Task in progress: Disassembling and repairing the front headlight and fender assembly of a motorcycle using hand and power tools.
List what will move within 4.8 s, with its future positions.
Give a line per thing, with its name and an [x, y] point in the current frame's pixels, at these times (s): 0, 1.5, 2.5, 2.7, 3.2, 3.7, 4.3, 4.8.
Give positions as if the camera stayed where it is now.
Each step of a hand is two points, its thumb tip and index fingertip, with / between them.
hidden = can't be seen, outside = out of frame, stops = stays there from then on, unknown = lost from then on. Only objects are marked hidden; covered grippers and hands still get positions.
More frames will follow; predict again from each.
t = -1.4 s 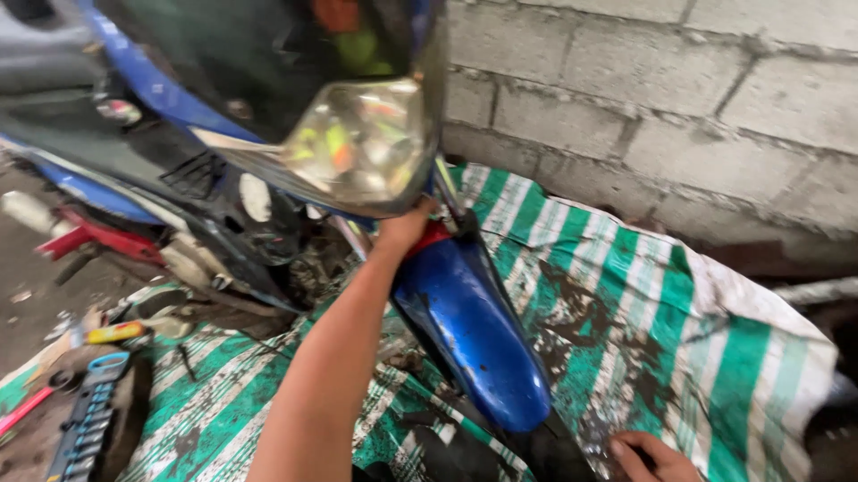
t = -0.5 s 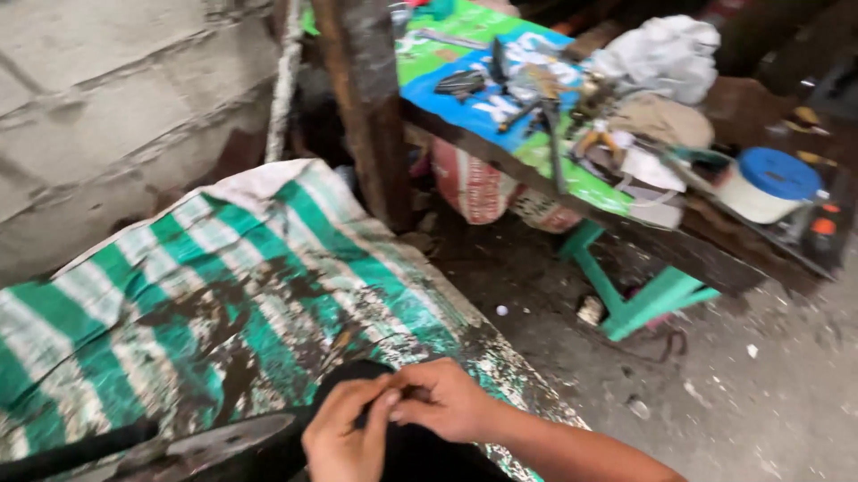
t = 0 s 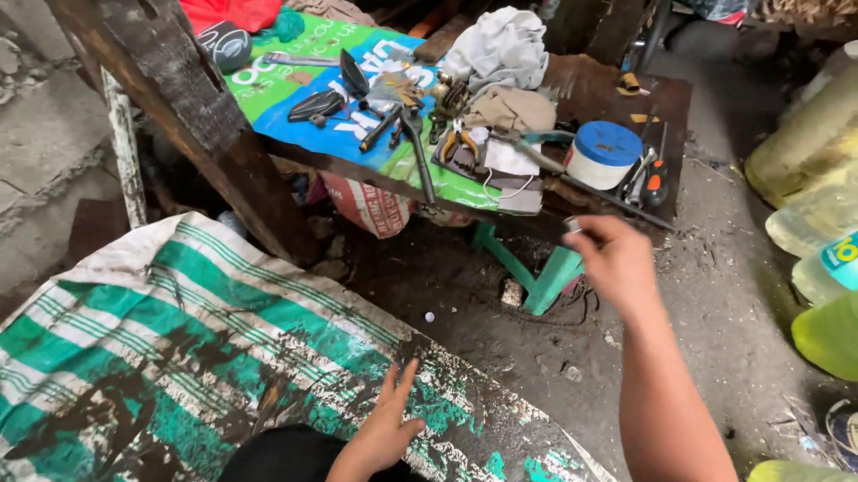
white tub with blue lid: [602, 155] [602, 155] [640, 72] [610, 99] [564, 111] stops
beige rag: [509, 110] [509, 110] [509, 110] [509, 110] [509, 110] [518, 106] [572, 59] [552, 100]
left hand: [424, 420]/[413, 359] [411, 393]/[411, 378] [410, 395]/[409, 378] [412, 394]/[411, 379] [413, 397]/[413, 381] [412, 402]/[413, 383] [414, 414]/[414, 390] [412, 415]/[411, 395]
right hand: [567, 237]/[576, 222] [634, 164]/[646, 162] [631, 65]/[695, 59] [599, 102]/[666, 87] [558, 101]/[571, 99] [497, 116]/[481, 115] [618, 19]/outside [554, 72]/[557, 71]

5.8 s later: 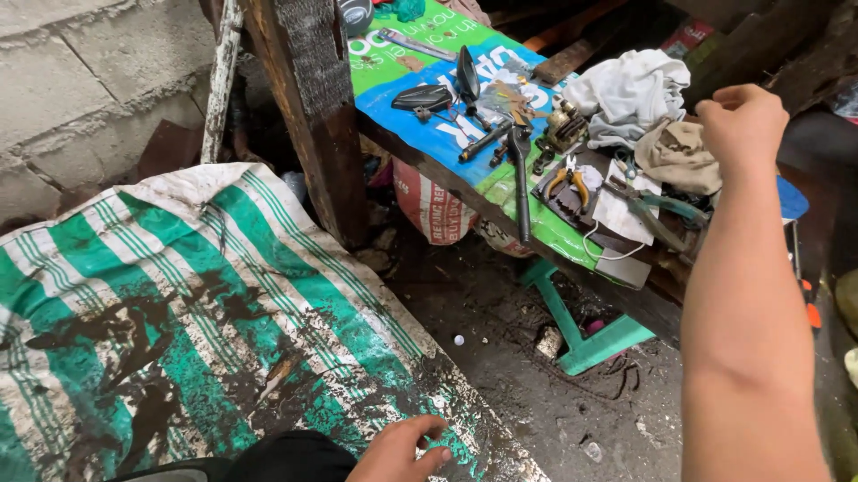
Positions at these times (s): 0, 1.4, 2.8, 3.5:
left hand: [449, 450]/[449, 424] outside outside outside
right hand: [707, 103]/[711, 99] [472, 271]/[472, 268] outside/[29, 477] outside/[28, 479]

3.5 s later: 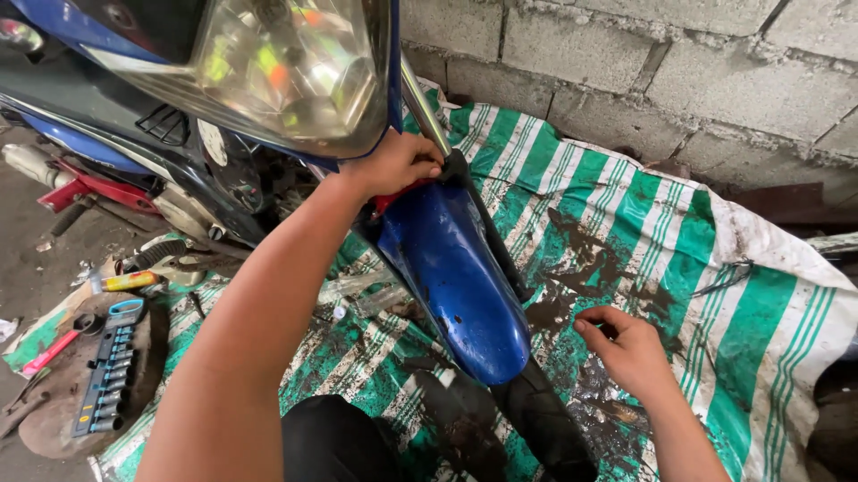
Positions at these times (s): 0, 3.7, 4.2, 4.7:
small metal socket: hidden [293, 442] outside outside
left hand: [439, 165]/[441, 166] [297, 449]/[290, 432] outside outside

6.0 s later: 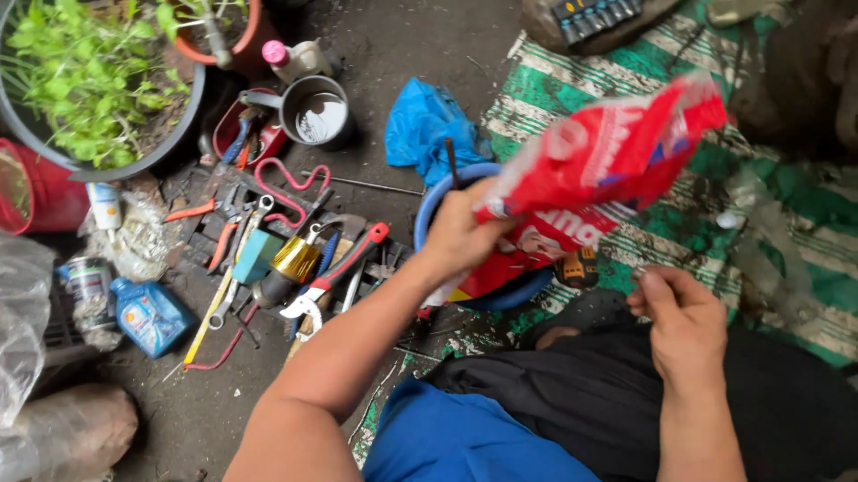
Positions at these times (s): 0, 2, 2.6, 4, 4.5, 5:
red printed plastic bag: [583, 174] outside outside outside outside outside
right hand: [651, 275]/[643, 273] outside outside unknown

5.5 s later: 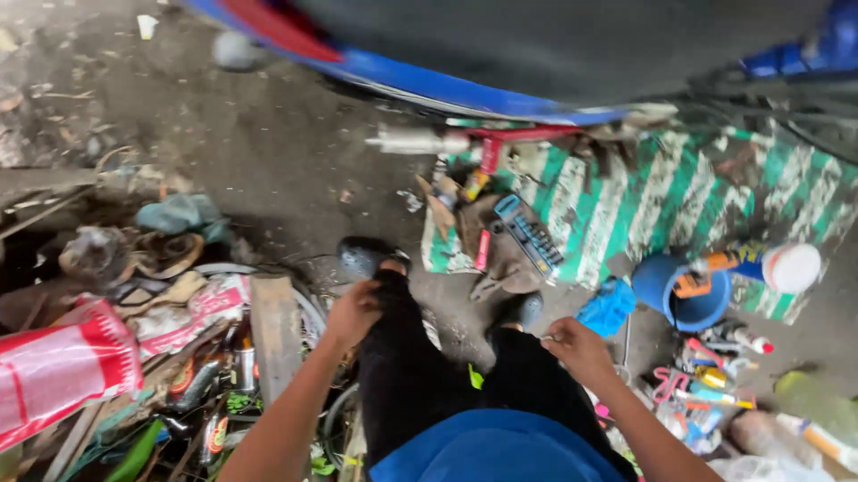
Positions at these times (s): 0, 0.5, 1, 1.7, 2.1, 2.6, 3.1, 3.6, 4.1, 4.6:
small metal socket: hidden hidden hidden [500, 279] [489, 309] [476, 344] hidden hidden hidden hidden
left hand: [380, 315]/[382, 285] [549, 308]/[543, 305] [507, 270]/[498, 261] [506, 283]/[509, 281] [506, 283]/[511, 279] [477, 339]/[476, 340] [569, 392]/[568, 387] [690, 406]/[679, 403] [683, 369]/[668, 370] [699, 331]/[685, 330]
right hand: [541, 343]/[547, 333] [550, 316]/[550, 303] [509, 269]/[521, 250] [497, 262]/[494, 262] [503, 285]/[501, 288] [560, 335]/[553, 340] [603, 388]/[601, 377] [635, 392]/[621, 393] [662, 385]/[656, 384] [694, 296]/[709, 288]

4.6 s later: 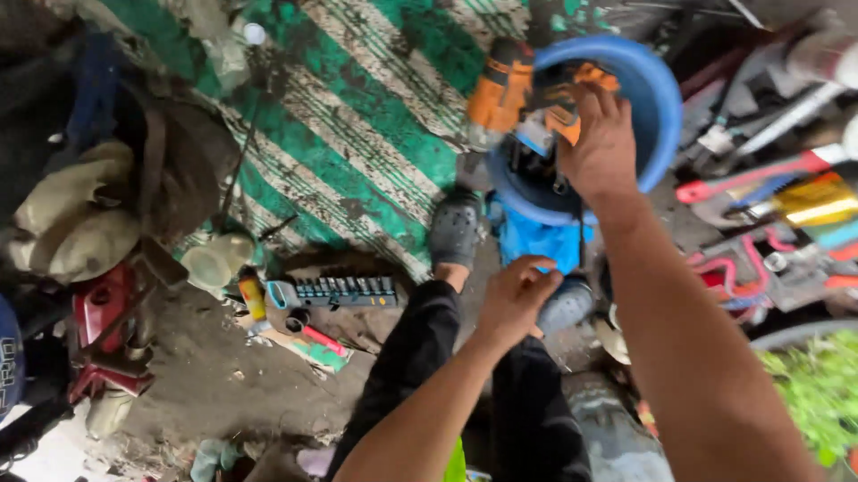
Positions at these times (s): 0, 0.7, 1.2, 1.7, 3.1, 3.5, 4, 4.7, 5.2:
orange cordless impact wrench: [539, 98] [556, 113] [485, 283] [478, 283] [486, 268] [484, 265] [482, 266] [481, 259] [476, 260]
grey cover panel: [535, 135] [535, 135] [535, 135] [527, 114] [612, 137] [599, 120] [625, 162] stops
left hand: [554, 273]/[551, 266] [553, 270]/[542, 246] [510, 276]/[495, 266] [495, 277]/[481, 265] [506, 252]/[490, 254] [497, 263]/[486, 255] [497, 257]/[485, 247] [494, 254]/[489, 253] [491, 254]/[479, 241]
right hand: [567, 139]/[575, 99] [558, 133]/[568, 103] [535, 296]/[518, 279] [531, 122]/[558, 77] [600, 169]/[621, 130] [550, 157]/[557, 118] [571, 139]/[576, 115] [574, 127]/[571, 131] [572, 126]/[567, 101]

